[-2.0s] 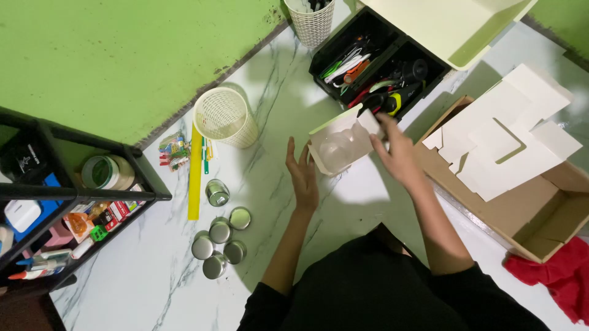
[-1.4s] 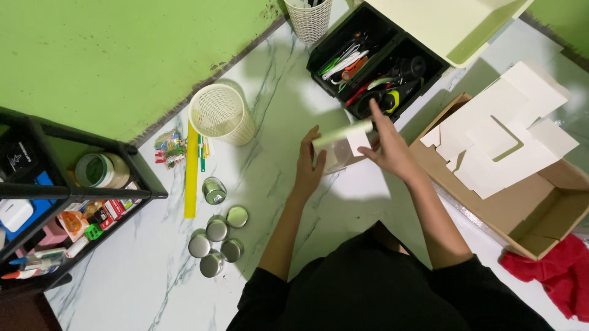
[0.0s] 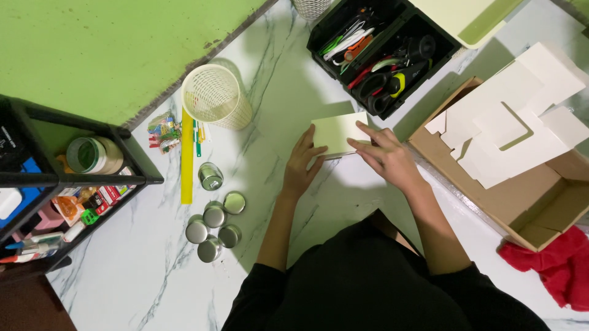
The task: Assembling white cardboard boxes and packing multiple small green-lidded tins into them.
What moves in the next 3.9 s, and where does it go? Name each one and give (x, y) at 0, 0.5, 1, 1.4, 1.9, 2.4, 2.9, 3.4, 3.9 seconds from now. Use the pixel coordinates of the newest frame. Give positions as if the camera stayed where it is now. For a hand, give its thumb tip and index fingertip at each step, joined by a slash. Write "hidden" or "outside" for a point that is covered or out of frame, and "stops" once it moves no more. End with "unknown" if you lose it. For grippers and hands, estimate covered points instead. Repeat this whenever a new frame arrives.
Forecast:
white cardboard box: (340, 134) (339, 136) (343, 147) (334, 179) (278, 304) outside outside outside outside
left hand: (324, 156)/(324, 148) (328, 159)/(324, 152) (341, 167)/(323, 155) (335, 196)/(315, 191) (294, 313)/(278, 330) outside outside outside outside
right hand: (359, 153)/(349, 143) (350, 160)/(348, 146) (352, 170)/(354, 151) (350, 196)/(347, 180) (308, 298)/(291, 286) outside outside outside outside

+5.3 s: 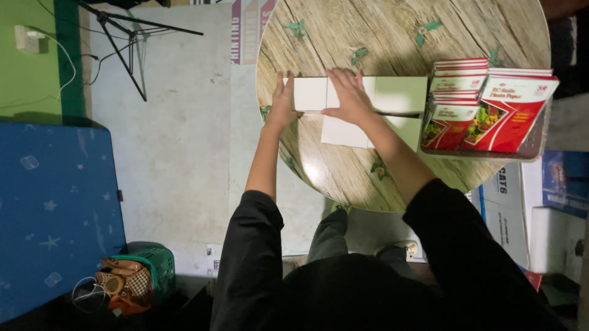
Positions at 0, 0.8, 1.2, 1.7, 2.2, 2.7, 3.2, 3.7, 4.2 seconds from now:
white cardboard box: (307, 94) (282, 96) (282, 96) (282, 96) (282, 96) (282, 96) hidden hidden hidden
left hand: (302, 114)/(291, 72) (332, 141)/(301, 109) (333, 141)/(304, 107) (338, 143)/(306, 110) (382, 171)/(363, 135) (579, 281)/outside outside outside outside
right hand: (322, 114)/(329, 68) (380, 138)/(381, 111) (383, 140)/(386, 113) (385, 143)/(393, 115) (402, 165)/(416, 134) outside outside outside outside

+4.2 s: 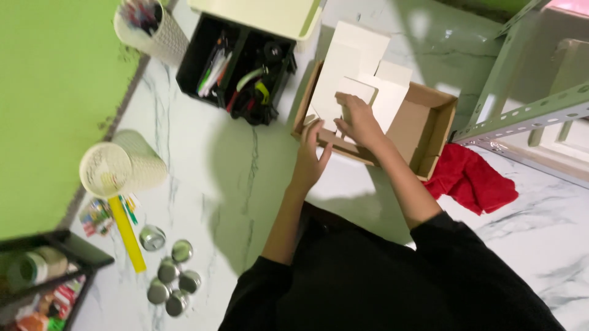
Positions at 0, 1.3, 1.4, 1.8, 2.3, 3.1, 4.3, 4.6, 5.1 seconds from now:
white folding cardboard box: (357, 87) (289, 175) (287, 174) (292, 179) (291, 181) (291, 180) (283, 172) (281, 174) (277, 171)
left hand: (330, 144)/(322, 120) (225, 210)/(172, 167) (231, 224)/(165, 169) (237, 223)/(174, 173) (223, 246)/(208, 198) (217, 242)/(220, 214) (225, 218)/(212, 186) (219, 227)/(212, 202) (224, 239)/(219, 213)
right hand: (336, 121)/(338, 95) (236, 174)/(234, 170) (238, 172)/(237, 170) (241, 178)/(240, 182) (262, 165)/(253, 173) (268, 162)/(266, 173) (262, 163)/(265, 171) (273, 156)/(274, 163) (258, 165)/(254, 165)

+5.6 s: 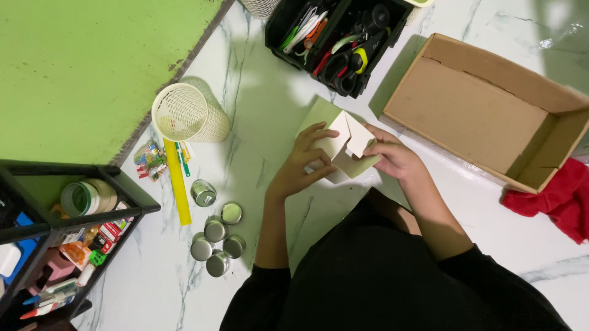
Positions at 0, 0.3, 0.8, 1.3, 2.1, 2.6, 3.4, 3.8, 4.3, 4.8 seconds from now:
white folding cardboard box: (342, 143) (338, 142) (337, 139) (334, 137) (340, 145) (338, 141) (305, 129) (311, 139) (298, 136) (303, 126)
left hand: (335, 171)/(324, 169) (332, 158)/(323, 158) (340, 154)/(357, 134) (345, 162)/(352, 141) (335, 161)/(350, 135) (360, 178)/(341, 126) (299, 156)/(265, 135) (307, 170)/(280, 140) (291, 164)/(270, 140) (270, 147)/(265, 131)
right hand: (367, 152)/(351, 128) (376, 144)/(348, 124) (364, 151)/(351, 121) (351, 171)/(347, 122) (350, 152)/(353, 136) (349, 149)/(352, 126) (335, 157)/(347, 108) (329, 176)/(329, 119) (319, 152)/(318, 114) (332, 121)/(335, 105)

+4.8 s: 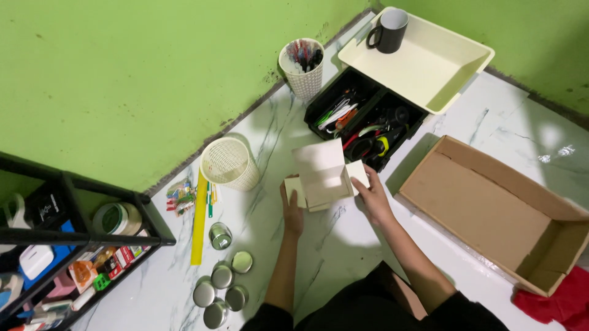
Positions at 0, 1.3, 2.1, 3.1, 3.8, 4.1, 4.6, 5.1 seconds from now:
white folding cardboard box: (325, 179) hidden (309, 166) (309, 166) (305, 169) (306, 169) (306, 175) (315, 181)
black mug with white interior: (390, 31) outside outside (300, 171) (290, 185) (294, 183) (297, 190) (297, 190)
left hand: (294, 191)/(292, 176) (391, 28)/outside (395, 22)/outside (286, 175)/(279, 155) (291, 205)/(272, 172) (291, 206)/(274, 172) (282, 190)/(261, 172) (301, 190)/(280, 169)
right hand: (353, 179)/(358, 166) (402, 33)/outside (421, 23)/outside (306, 187)/(316, 140) (291, 195)/(308, 163) (296, 198)/(310, 167) (321, 163)/(323, 159) (319, 194)/(328, 160)

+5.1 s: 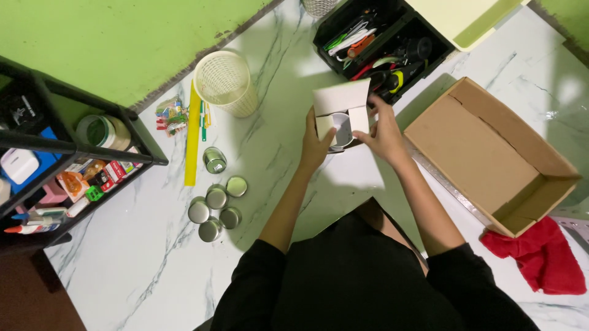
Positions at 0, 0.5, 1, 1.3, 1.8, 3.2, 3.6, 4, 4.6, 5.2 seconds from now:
white folding cardboard box: (342, 121) (348, 127) (345, 127) (344, 127) (341, 126) (289, 235) outside outside outside outside
left hand: (335, 128)/(314, 104) (326, 131)/(332, 117) (337, 148)/(336, 128) (335, 148)/(338, 130) (345, 149)/(336, 118) (296, 267)/(275, 249) outside outside outside outside
right hand: (355, 135)/(372, 98) (361, 145)/(363, 118) (364, 145)/(357, 122) (364, 146)/(354, 127) (362, 147)/(353, 126) (306, 259)/(291, 241) outside outside outside outside

